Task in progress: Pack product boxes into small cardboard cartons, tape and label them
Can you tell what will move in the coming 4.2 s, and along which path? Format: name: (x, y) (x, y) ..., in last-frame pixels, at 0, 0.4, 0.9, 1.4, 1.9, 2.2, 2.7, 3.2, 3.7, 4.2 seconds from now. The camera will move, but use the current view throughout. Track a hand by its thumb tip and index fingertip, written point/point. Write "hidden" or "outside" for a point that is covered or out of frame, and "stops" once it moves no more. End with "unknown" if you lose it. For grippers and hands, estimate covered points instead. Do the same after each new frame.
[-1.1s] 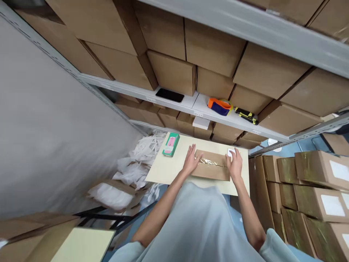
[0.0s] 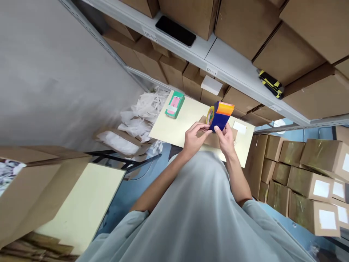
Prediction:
small cardboard carton: (215, 136) (215, 136) (215, 136) (215, 136) (215, 136) (215, 136) (215, 136) (204, 123) (218, 129) (228, 133)
orange and blue tape dispenser: (220, 116) (219, 124) (220, 132) (223, 134) (231, 139) (227, 133) (222, 134) (222, 135) (222, 137) (255, 147)
left hand: (212, 130)/(210, 127) (208, 135)/(208, 130) (220, 131)/(216, 123) (223, 131)/(219, 132) (191, 123)/(188, 125) (190, 123)/(188, 123) (193, 126)/(192, 127) (200, 128)/(194, 118) (215, 138)/(210, 120) (218, 140)/(212, 120)
right hand: (216, 126)/(217, 117) (211, 133)/(207, 126) (215, 144)/(216, 138) (218, 146)/(220, 142) (233, 144)/(234, 146) (227, 137)/(230, 141) (222, 137)/(225, 140) (221, 137)/(224, 142) (221, 139)/(226, 143) (256, 148)/(259, 151)

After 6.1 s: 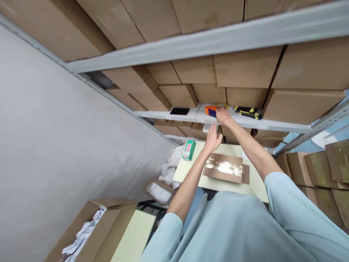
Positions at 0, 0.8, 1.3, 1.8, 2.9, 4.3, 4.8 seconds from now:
small cardboard carton: (224, 168) (225, 164) (223, 164) (213, 152) (214, 158) (214, 162) (215, 163)
left hand: (221, 133)/(216, 121) (219, 165)/(210, 164) (210, 162)/(213, 162) (194, 166)/(198, 163) (199, 164)/(198, 159) (198, 173)/(200, 175) (194, 176)/(200, 176)
right hand: (216, 115)/(217, 108) (236, 163)/(239, 160) (238, 164)/(243, 164) (224, 173)/(230, 172) (226, 169)/(230, 169) (233, 147)/(234, 150) (235, 148)/(236, 151)

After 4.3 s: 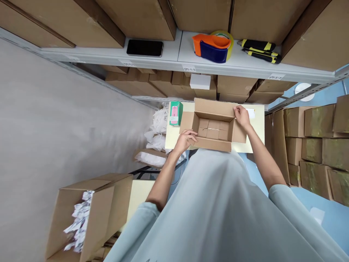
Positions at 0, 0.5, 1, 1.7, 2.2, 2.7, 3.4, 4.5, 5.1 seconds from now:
small cardboard carton: (214, 127) (213, 128) (211, 126) (150, 160) (113, 217) (113, 227) (96, 249) (93, 248) (96, 242)
crumpled white paper wad: hidden hidden hidden hidden hidden hidden hidden (67, 233) (115, 214)
left hand: (195, 140)/(197, 142) (190, 143)/(197, 142) (184, 127)/(178, 118) (130, 176)/(130, 170) (107, 255)/(114, 250) outside (85, 261)/(76, 257) outside/(80, 256) outside/(82, 255)
right hand: (233, 107)/(232, 111) (233, 109)/(233, 112) (236, 124)/(249, 124) (165, 154)/(184, 150) (121, 190)/(135, 182) unknown

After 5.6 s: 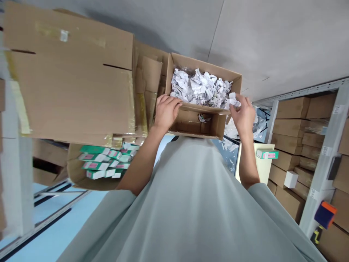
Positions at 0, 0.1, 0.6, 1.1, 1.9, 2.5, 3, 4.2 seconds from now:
small cardboard carton: (196, 122) (196, 121) (194, 121) (196, 123) (195, 124) (196, 126) (239, 157) (263, 187)
crumpled white paper wad: (204, 118) (204, 118) (204, 118) (204, 118) (204, 118) (202, 123) (232, 148) (243, 178)
crumpled white paper wad: (233, 100) (219, 113) (201, 127) (201, 127) (201, 127) (203, 129) (236, 160) (245, 183)
crumpled white paper wad: hidden hidden hidden (199, 87) (183, 114) (213, 132) (232, 144) (259, 171)
left hand: (181, 104)/(184, 104) (181, 104)/(184, 104) (181, 104)/(184, 105) (181, 105)/(184, 104) (180, 105)/(185, 104) (170, 128)/(163, 117) (219, 147)/(220, 141) (260, 162)/(261, 152)
right hand: (230, 107)/(231, 97) (221, 117)/(221, 106) (204, 108)/(203, 101) (198, 91)/(198, 88) (207, 123)/(208, 119) (220, 143)/(218, 143) (253, 181)/(246, 179) (268, 223)/(259, 219)

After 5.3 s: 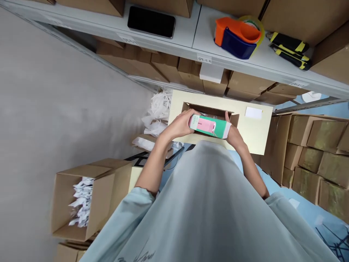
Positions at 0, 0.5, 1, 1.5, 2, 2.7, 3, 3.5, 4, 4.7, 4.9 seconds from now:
small cardboard carton: (210, 121) (210, 122) (209, 121) (207, 120) (195, 131) (109, 211) (109, 219) (113, 215) (115, 212) (111, 214) (113, 214)
green and pink product box: (210, 126) (210, 124) (210, 121) (210, 120) (192, 133) (107, 218) (111, 221) (115, 215) stops
crumpled white paper wad: (219, 130) (219, 130) (219, 130) (219, 130) (210, 134) (137, 188) (133, 193) (129, 196) stops
left hand: (192, 129)/(200, 118) (195, 120)/(203, 116) (198, 120)/(203, 112) (179, 121)/(179, 119) (167, 141)/(168, 141) (103, 246)/(107, 247) (109, 249)/(113, 248) (80, 245)/(73, 243) (83, 243)/(79, 238) (81, 245)/(76, 239) (81, 245)/(77, 239)
right hand: (221, 132)/(224, 113) (226, 134)/(227, 117) (230, 136)/(230, 127) (229, 132)/(232, 138) (219, 139)/(221, 142) (105, 204)/(119, 195) (92, 215)/(109, 203) (71, 234)/(70, 228) (51, 247)/(63, 237) (55, 240)/(63, 231) (59, 236)/(57, 229)

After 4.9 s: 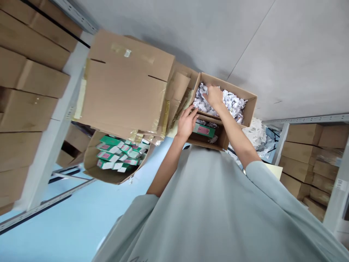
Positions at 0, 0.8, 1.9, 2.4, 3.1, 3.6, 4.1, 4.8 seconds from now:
small cardboard carton: (208, 132) (209, 131) (209, 132) (207, 134) (206, 137) (250, 185) (268, 223) (271, 223)
green and pink product box: (204, 130) (204, 130) (204, 130) (204, 130) (204, 134) (248, 179) (269, 219) (273, 225)
crumpled white paper wad: (214, 139) (214, 139) (214, 139) (215, 141) (216, 145) (250, 196) (264, 233) (267, 235)
crumpled white paper wad: (206, 95) (213, 134) (203, 130) (203, 130) (209, 134) (257, 185) (275, 226) (276, 224)
crumpled white paper wad: hidden hidden (227, 112) (200, 137) (208, 145) (247, 192) (265, 227) (266, 227)
left hand: (197, 116)/(200, 109) (197, 116)/(200, 109) (197, 117)/(200, 109) (193, 120)/(192, 107) (186, 136)/(185, 137) (236, 170)/(234, 168) (267, 203)/(263, 199) (266, 222)/(269, 216)
right hand: (205, 93)/(208, 89) (211, 134)/(211, 127) (228, 116)/(228, 116) (210, 140)/(210, 135) (226, 152)/(223, 159) (257, 207)/(251, 215) (263, 243)/(257, 246) (282, 234)/(283, 236)

